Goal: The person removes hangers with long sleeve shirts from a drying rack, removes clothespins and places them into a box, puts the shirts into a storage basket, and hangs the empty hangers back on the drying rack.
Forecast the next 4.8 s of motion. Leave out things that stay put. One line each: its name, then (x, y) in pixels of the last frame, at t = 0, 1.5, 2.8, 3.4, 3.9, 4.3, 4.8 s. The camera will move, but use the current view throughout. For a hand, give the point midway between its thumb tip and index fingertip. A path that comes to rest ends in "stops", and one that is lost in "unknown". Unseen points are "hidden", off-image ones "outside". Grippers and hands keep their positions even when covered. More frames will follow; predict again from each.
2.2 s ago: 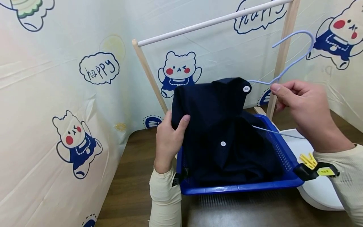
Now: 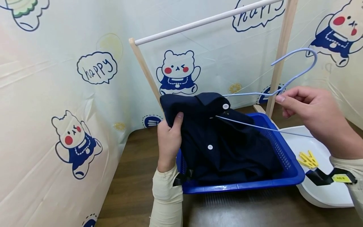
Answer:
light blue wire hanger: (272, 106) (265, 73) (224, 58) (223, 61) (230, 63) (238, 60) (237, 61)
left hand: (177, 116) (172, 116) (175, 117) (176, 117) (169, 113) (170, 114) (175, 114)
right hand: (272, 101) (267, 73) (231, 51) (231, 54) (242, 56) (252, 62) (215, 113)

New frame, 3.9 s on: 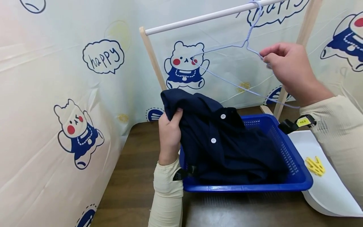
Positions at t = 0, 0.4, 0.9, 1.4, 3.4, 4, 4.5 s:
navy long sleeve shirt: (221, 137) (222, 139) (226, 141) (230, 143) (230, 93) (218, 119) (214, 129)
light blue wire hanger: (244, 60) (254, 57) stops
left hand: (177, 108) (178, 109) (183, 110) (208, 120) (189, 111) (170, 107) (176, 107)
right hand: (258, 53) (268, 61) (225, 112) (218, 116) unknown

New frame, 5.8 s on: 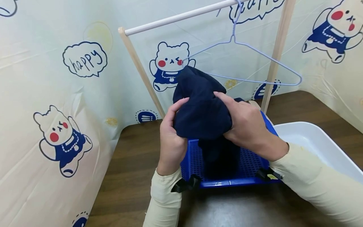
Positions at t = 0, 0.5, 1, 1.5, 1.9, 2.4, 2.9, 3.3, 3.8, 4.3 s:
navy long sleeve shirt: (209, 117) (222, 114) (226, 129) (230, 145) (228, 146) (225, 151) (222, 151) (226, 150) (222, 151) (222, 152)
left hand: (185, 108) (186, 116) (190, 122) (188, 120) (190, 123) (192, 122) (194, 122) (194, 123) (191, 124) (191, 130)
right hand: (210, 107) (218, 98) (217, 112) (218, 125) (214, 130) (205, 139) (217, 139) (236, 132) (223, 145) (222, 147)

